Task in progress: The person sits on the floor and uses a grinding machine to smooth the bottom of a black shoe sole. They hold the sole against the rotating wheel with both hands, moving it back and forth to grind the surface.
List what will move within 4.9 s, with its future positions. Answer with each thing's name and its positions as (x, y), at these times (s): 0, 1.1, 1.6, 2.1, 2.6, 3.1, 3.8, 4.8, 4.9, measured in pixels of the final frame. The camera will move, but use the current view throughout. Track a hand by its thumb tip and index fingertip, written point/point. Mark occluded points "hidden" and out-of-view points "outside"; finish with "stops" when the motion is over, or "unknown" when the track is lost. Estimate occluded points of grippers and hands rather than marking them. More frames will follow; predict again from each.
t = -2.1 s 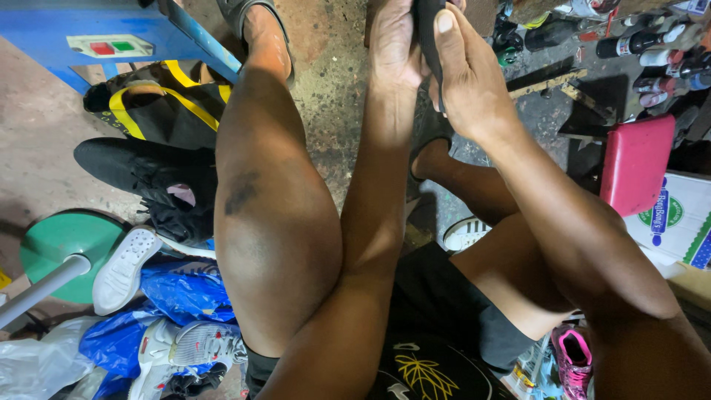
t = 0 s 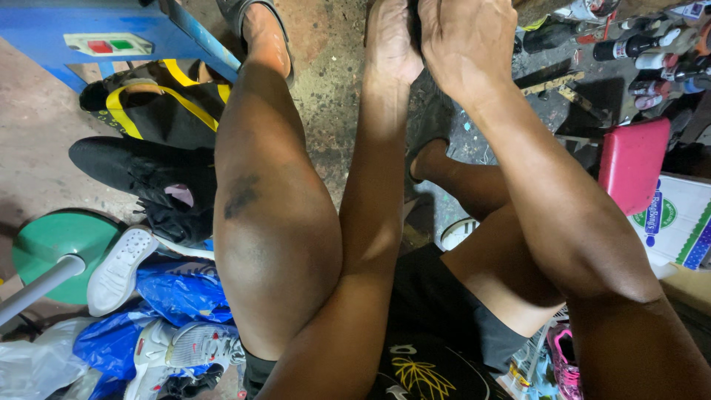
black shoe sole: (414, 22) (406, 3) (414, 11) (421, 19) outside (517, 14) (541, 7) outside outside
left hand: outside outside outside outside (462, 3)/outside (499, 28)/(489, 3) (504, 27)/(508, 9) outside outside
right hand: outside/(440, 1) outside unknown

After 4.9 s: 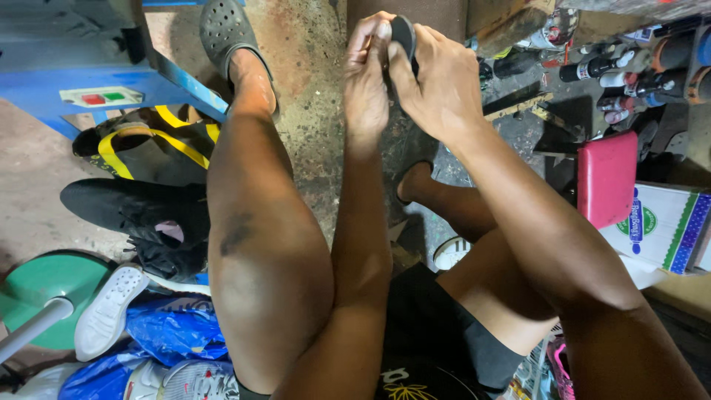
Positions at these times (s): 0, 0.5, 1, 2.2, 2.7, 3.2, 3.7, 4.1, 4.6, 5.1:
black shoe sole: (402, 36) (385, 11) hidden hidden (406, 26) (402, 20) (398, 15) (405, 17) (424, 32) (513, 73)
left hand: (382, 28)/(394, 22) (371, 20)/(383, 13) (374, 11)/(387, 1) (380, 16)/(396, 3) (395, 46)/(384, 16) (409, 64)/(376, 3) (399, 58)/(375, 1) (398, 59)/(376, 0) (430, 87)/(398, 2) (484, 98)/(481, 75)
right hand: (396, 53)/(397, 33) (378, 11)/(395, 18) (384, 8)/(399, 5) (399, 17)/(407, 29) (403, 21)/(405, 19) (393, 12)/(406, 17) outside/(394, 11) (395, 3)/(405, 10) (426, 33)/(424, 25) (522, 92)/(522, 70)

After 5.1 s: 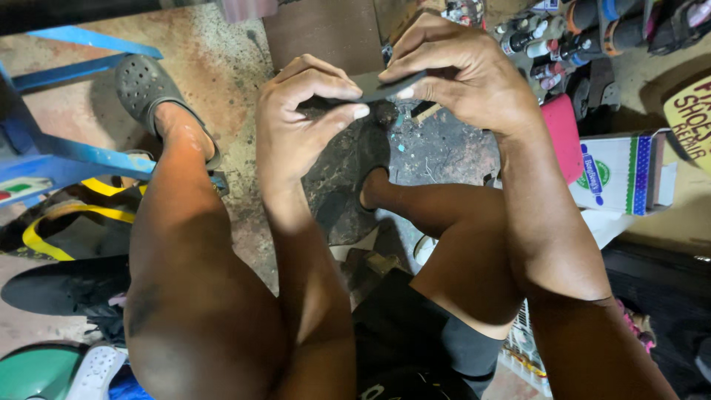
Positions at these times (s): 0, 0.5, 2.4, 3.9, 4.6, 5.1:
black shoe sole: (372, 88) (394, 89) (296, 157) (277, 152) stops
black shoe sole: (332, 209) (332, 209) (332, 209) (315, 97) (221, 58) (211, 28)
left hand: (368, 110)/(356, 92) (425, 136)/(413, 109) (315, 165)/(301, 170) (320, 99)/(324, 110) (238, 58)/(264, 68) (235, 33)/(248, 25)
right hand: (403, 97)/(392, 78) (445, 108)/(442, 88) (418, 97)/(439, 106) (362, 119)/(371, 123) (279, 75)/(288, 83) (255, 34)/(278, 48)

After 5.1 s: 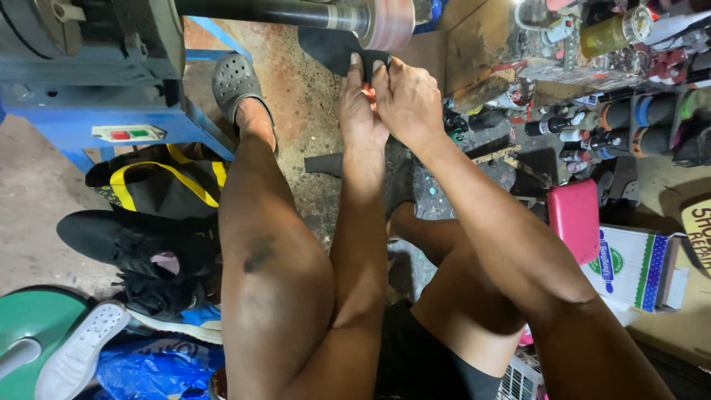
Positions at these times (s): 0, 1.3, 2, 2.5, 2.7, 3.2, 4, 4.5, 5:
black shoe sole: (342, 51) (347, 52) (349, 51) (348, 53) (347, 55) (353, 60) (352, 59) (355, 55) (360, 61)
left hand: (350, 59)/(361, 55) (359, 60)/(366, 56) (359, 59)/(370, 58) (359, 58)/(370, 53) (360, 58)/(371, 55) (365, 61)/(373, 56) (360, 72)/(377, 67) (365, 62)/(374, 56) (370, 66)/(379, 62)
right hand: (377, 64)/(387, 79) (382, 61)/(390, 78) (382, 65)/(391, 80) (383, 64)/(392, 79) (384, 63)/(392, 79) (386, 67)/(394, 80) (382, 82)/(384, 82) (387, 65)/(393, 78) (390, 69)/(390, 80)

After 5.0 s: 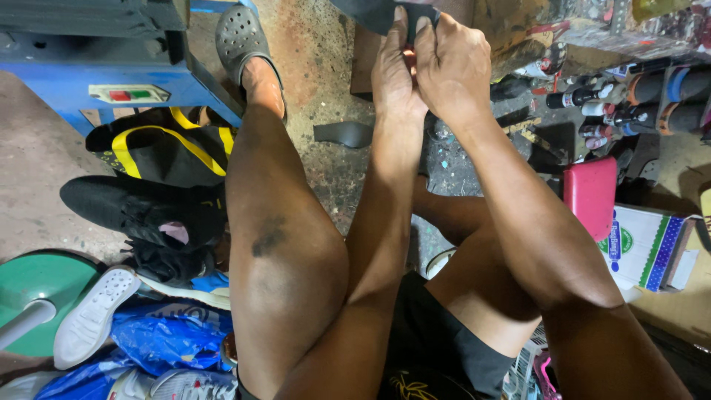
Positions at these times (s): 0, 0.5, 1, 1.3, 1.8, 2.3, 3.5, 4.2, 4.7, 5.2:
black shoe sole: (382, 12) (371, 13) (379, 21) (380, 25) (376, 25) (385, 25) (392, 33) (400, 34) (388, 32) (399, 38)
left hand: (394, 19)/(404, 14) (384, 12)/(396, 8) (390, 17)/(402, 13) (394, 21)/(405, 21) (377, 26)/(398, 34) (386, 26)/(401, 20) (401, 28)/(419, 33) (386, 27)/(409, 34) (386, 23)/(405, 28) (395, 29)/(414, 32)
right hand: (422, 20)/(420, 34) (412, 14)/(424, 33) (419, 19)/(430, 39) (426, 25)/(432, 41) (425, 39)/(427, 41) (415, 32)/(422, 44) (438, 33)/(435, 49) (414, 35)/(426, 54) (417, 25)/(422, 34) (434, 35)/(430, 41)

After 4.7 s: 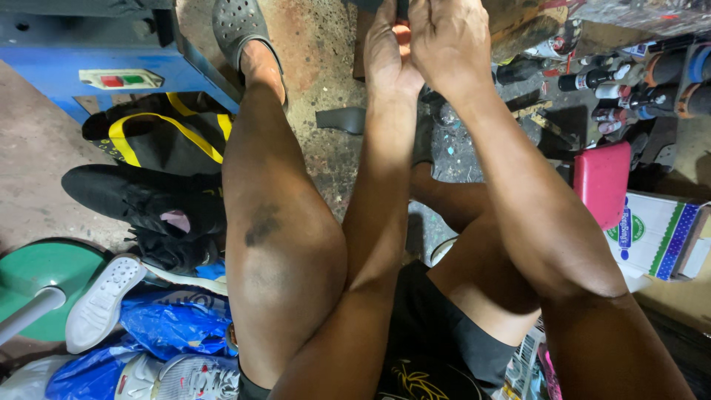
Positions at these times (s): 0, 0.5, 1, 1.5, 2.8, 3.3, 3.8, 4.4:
black shoe sole: (389, 7) (399, 13) (409, 21) (412, 6) (415, 22) (415, 24) (415, 27) (430, 36)
left hand: outside/(407, 3) (396, 4)/(416, 7) (383, 3)/(396, 3) outside (393, 0)/outside unknown
right hand: outside/(424, 8) (436, 8)/(432, 14) (425, 38)/(429, 40) (416, 11)/(425, 25) (420, 31)/(424, 33) (424, 42)/(428, 20) (429, 43)/(433, 33) (437, 39)/(442, 51)

